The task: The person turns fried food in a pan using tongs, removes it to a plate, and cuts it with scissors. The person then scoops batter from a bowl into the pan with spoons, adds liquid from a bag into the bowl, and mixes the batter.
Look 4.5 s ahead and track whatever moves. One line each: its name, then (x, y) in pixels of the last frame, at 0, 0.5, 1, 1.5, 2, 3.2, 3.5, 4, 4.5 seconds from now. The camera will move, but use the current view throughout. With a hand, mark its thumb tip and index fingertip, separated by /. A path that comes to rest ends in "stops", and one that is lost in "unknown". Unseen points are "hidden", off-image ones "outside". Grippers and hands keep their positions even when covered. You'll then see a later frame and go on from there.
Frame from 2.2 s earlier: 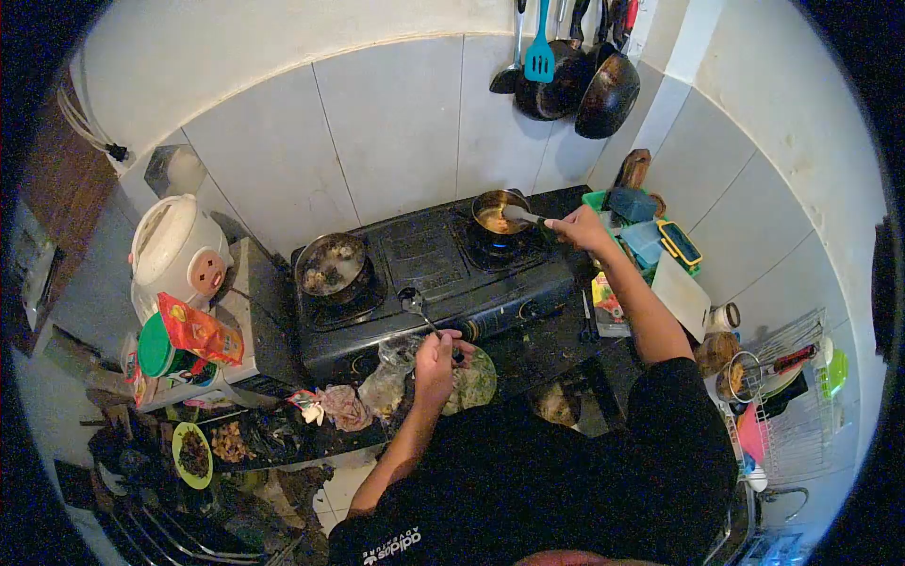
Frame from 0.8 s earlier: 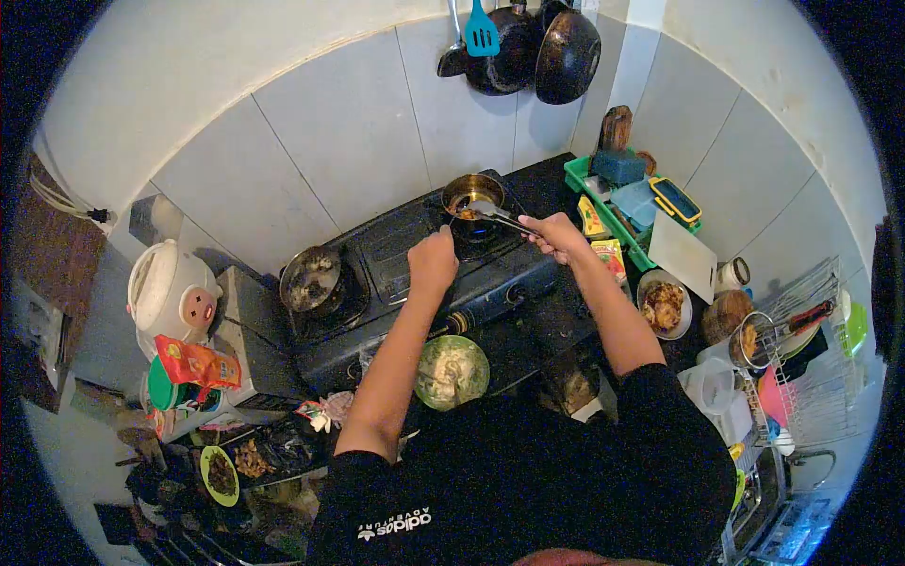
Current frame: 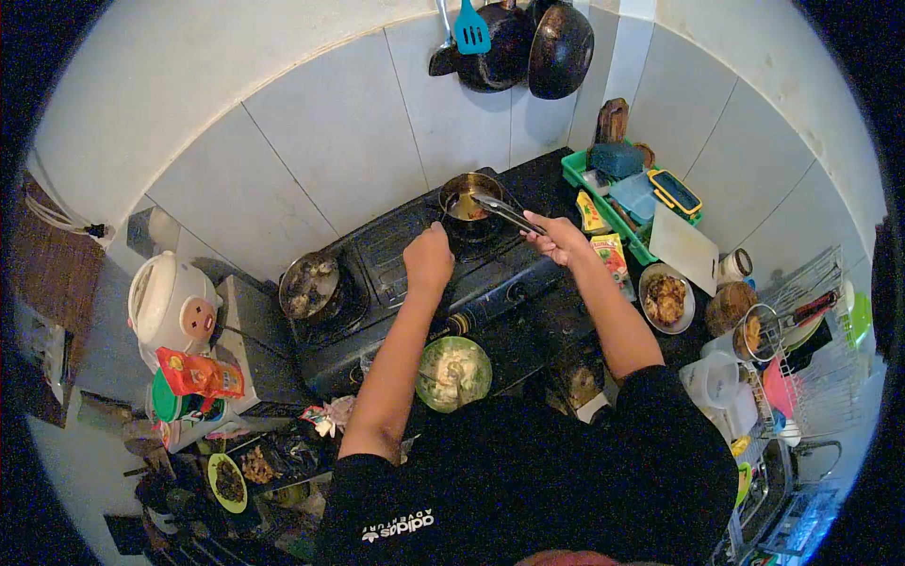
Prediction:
metal tongs: (506, 212) (506, 187) (497, 189) (493, 187) (496, 186) (507, 201) (520, 205) (520, 214) (519, 221)
metal spoon: (445, 212) (433, 221) (409, 241) (410, 250) (416, 248) (442, 252) (435, 344) (445, 377) (439, 379)
left hand: (440, 246)/(437, 238) (430, 243)/(427, 243) (402, 266)/(409, 265) (401, 274)/(409, 272) (407, 275)/(414, 273) (433, 276)/(438, 275) (416, 368)/(420, 372) (426, 402)/(427, 402) (422, 394)/(419, 390)
right hand: (527, 211)/(526, 231) (530, 202)/(544, 194) (523, 196)/(526, 173) (513, 191)/(518, 171) (514, 189)/(518, 170) (533, 208)/(546, 229) (544, 214)/(553, 232) (538, 224)/(552, 242) (535, 233)/(544, 249)

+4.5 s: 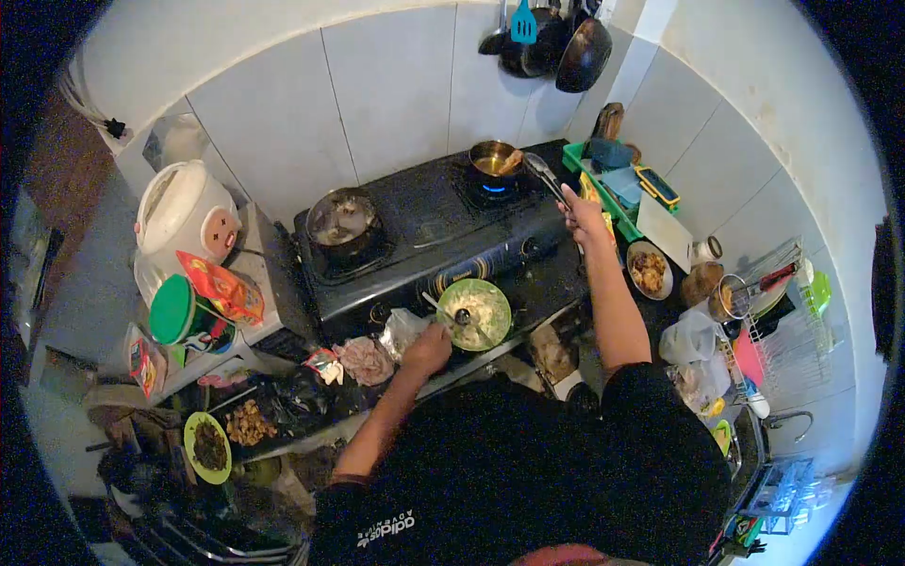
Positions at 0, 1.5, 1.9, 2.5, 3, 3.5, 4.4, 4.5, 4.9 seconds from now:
metal tongs: (547, 178) (535, 177) (537, 174) (564, 171) (650, 193) (674, 242) (595, 164) (566, 151) (510, 149)
black-handled scissors: (583, 254) (583, 254) (583, 254) (583, 254) (583, 254) (587, 250) (580, 253) (584, 255) (561, 262)
metal spoon: (457, 321) (478, 328) stops
left hand: (446, 331)/(440, 330) (384, 369)/(383, 373) (390, 366)/(379, 362) (390, 364)/(381, 349) (416, 375)/(403, 371) (604, 278)/(600, 271) (597, 270)/(598, 256) (595, 265)/(592, 260) (575, 268)/(573, 272)
right hand: (560, 189)/(566, 203) (554, 181)/(546, 194) (550, 179)/(550, 194) (583, 183)/(583, 198) (666, 216)/(657, 234) (689, 272)/(678, 287) (625, 177)/(627, 194) (593, 158)/(604, 171) (521, 147)/(539, 139)

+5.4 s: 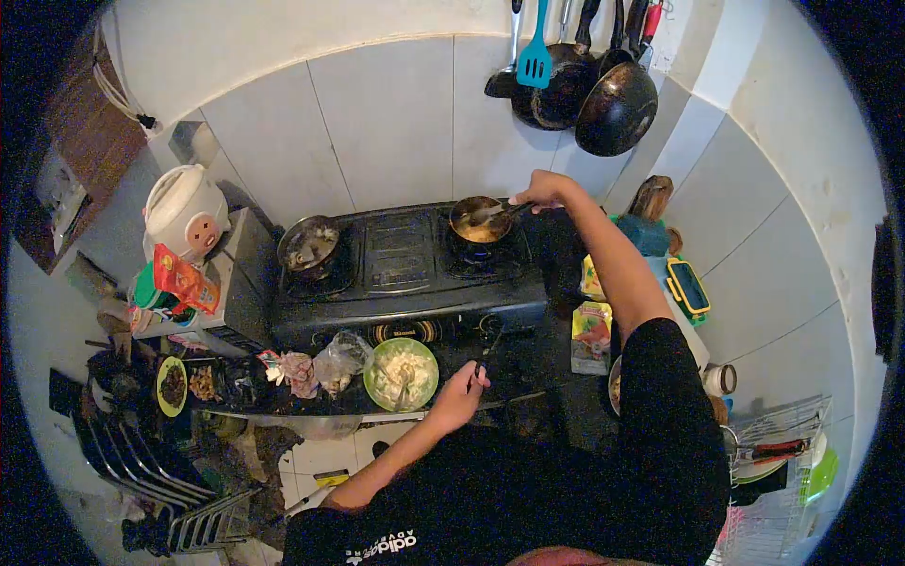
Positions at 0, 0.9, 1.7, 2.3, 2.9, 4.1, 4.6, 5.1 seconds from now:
metal tongs: (498, 211) (512, 214) (499, 213) (516, 208) (517, 223) (515, 223) (506, 224) (504, 220)
black-handled scissors: (481, 359) (479, 353) (477, 349) (443, 327) (392, 309) (381, 274) (365, 338) (361, 432)
golden fried fritter: (479, 231) (474, 228) (466, 227) (480, 209) (479, 211) (477, 204) (472, 202) (470, 199)
left hand: (483, 376)/(481, 376) (476, 373)/(476, 373) (475, 366)/(475, 368) (419, 334)/(426, 363) (383, 332)/(396, 356) (351, 295)/(364, 308) (331, 361)/(334, 377) (336, 458)/(332, 444)
right hand: (509, 204)/(534, 206) (530, 204)/(548, 210) (504, 205)/(524, 209) (536, 220)/(552, 222) (536, 241)/(547, 228) (531, 247)/(545, 237) (520, 245)/(528, 245) (518, 244)/(527, 245)

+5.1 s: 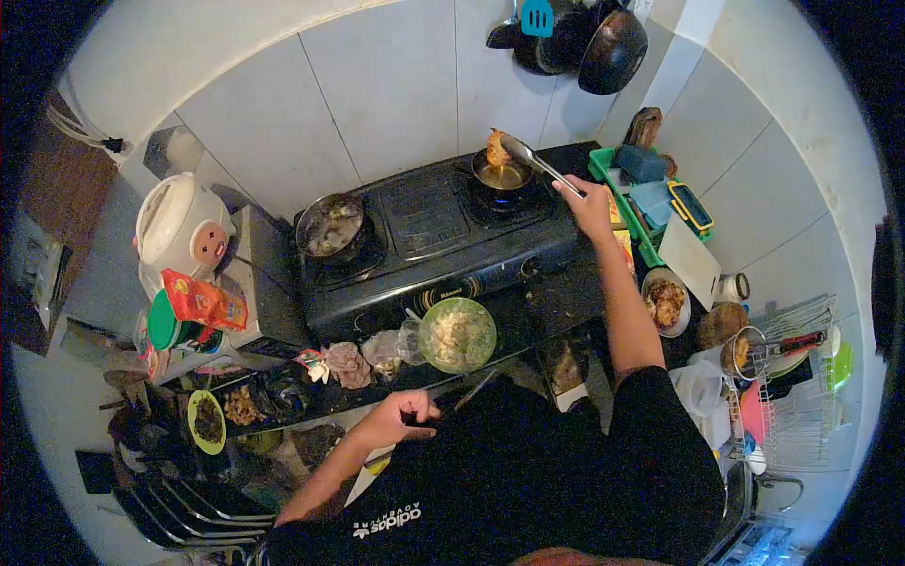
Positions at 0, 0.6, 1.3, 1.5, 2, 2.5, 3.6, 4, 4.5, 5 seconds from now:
metal tongs: (537, 164) (540, 169) (626, 228) (650, 267) (707, 321) (723, 316) (721, 310) (724, 310) (720, 311) (729, 322)
black-handled scissors: (455, 402) (412, 376) (408, 277) (498, 224) (665, 236) (701, 246) (694, 248) (691, 251) (690, 247) (670, 239)
golden fried fritter: (496, 149) (503, 150) (573, 187) (597, 222) (643, 271) (661, 268) (656, 273) (656, 274) (654, 274) (683, 277)
left hand: (433, 437)/(425, 424) (441, 430)/(451, 377) (451, 315)/(440, 287) (517, 262)/(510, 235) (642, 284)/(654, 226) (683, 280)/(690, 244) (677, 275)/(679, 249) (678, 275)/(674, 250) (680, 273)/(669, 250) (656, 269)/(648, 242)
right hand: (557, 185)/(562, 185) (562, 197)/(572, 176) (648, 275)/(672, 252) (659, 318)/(687, 300) (712, 358)/(721, 339) (728, 350)/(734, 334) (732, 342)/(734, 327) (732, 342)/(736, 325) (730, 341)/(736, 324) (729, 356)/(737, 344)

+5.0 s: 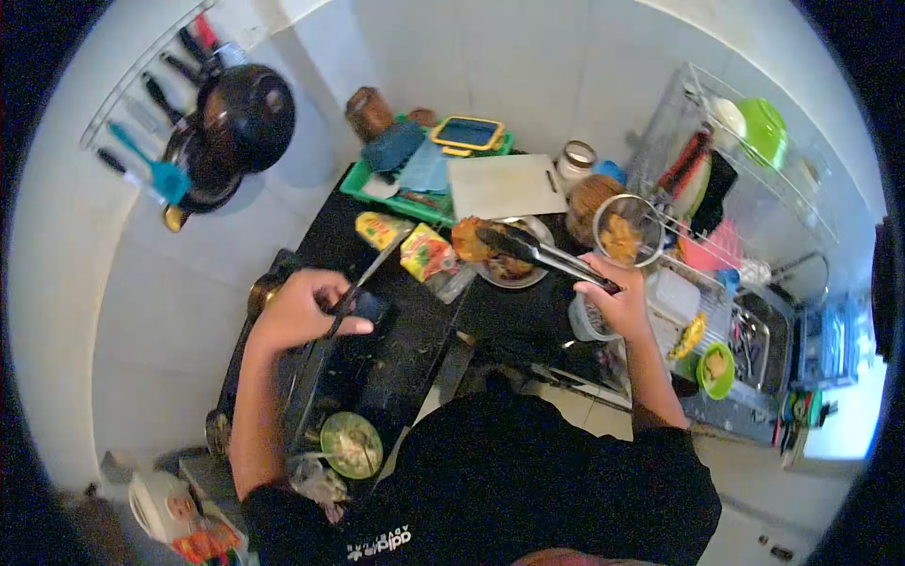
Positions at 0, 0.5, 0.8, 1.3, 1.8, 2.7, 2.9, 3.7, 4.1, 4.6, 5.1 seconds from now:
metal tongs: (544, 255) (677, 248) (674, 249) (686, 239) (514, 260) (510, 274) (518, 263) stops
black-handled scissors: (362, 280) (388, 315) (384, 323) (345, 349) (316, 387) (313, 435) (313, 434) (287, 489) (291, 480) (307, 436) (303, 441)
golden fried fritter: (474, 239) (625, 233) stops
left hand: (364, 332)/(342, 310) (404, 352)/(386, 332) (401, 355)/(385, 339) (367, 372)/(352, 355) (336, 424)/(320, 402) (337, 459)/(321, 447) (335, 458)/(321, 446) (307, 497)/(300, 489) (307, 487)/(311, 478) (329, 438)/(322, 435) (318, 441)/(310, 438)
right hand: (576, 293)/(582, 263) (691, 280)/(705, 270) (683, 279)/(698, 264) (698, 291)/(696, 299) (544, 303)/(543, 297) (524, 291)/(519, 290) (541, 288)/(535, 291) (514, 290)/(541, 273) (431, 398)/(425, 386) (395, 379)/(395, 377) (329, 436)/(317, 430)

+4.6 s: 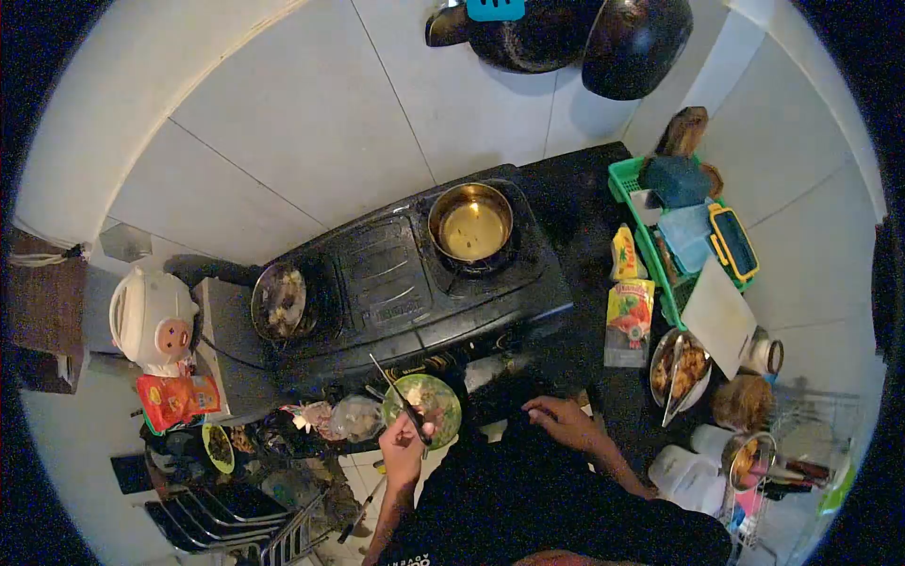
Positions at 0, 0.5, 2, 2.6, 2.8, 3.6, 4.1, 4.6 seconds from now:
black-handled scissors: (402, 399) (401, 409) (586, 390) (581, 387) (573, 401) stops
clear plastic bag of food: (356, 417) (356, 417) (356, 417) (356, 417) (336, 412) (343, 415) (346, 403) (346, 403)
left hand: (429, 425)/(419, 410) (422, 428)/(411, 413) (378, 409)/(372, 399) (365, 420)/(366, 415) (338, 436)/(326, 428) (354, 425)/(333, 406) (381, 429)/(377, 417) (384, 396)/(378, 388)
right hand: (533, 413)/(528, 405) (449, 446)/(437, 428) (580, 397)/(578, 399) (573, 398)/(604, 384) (467, 419)/(470, 404) (360, 400)/(352, 390) (426, 445)/(440, 433) (446, 430)/(450, 423)

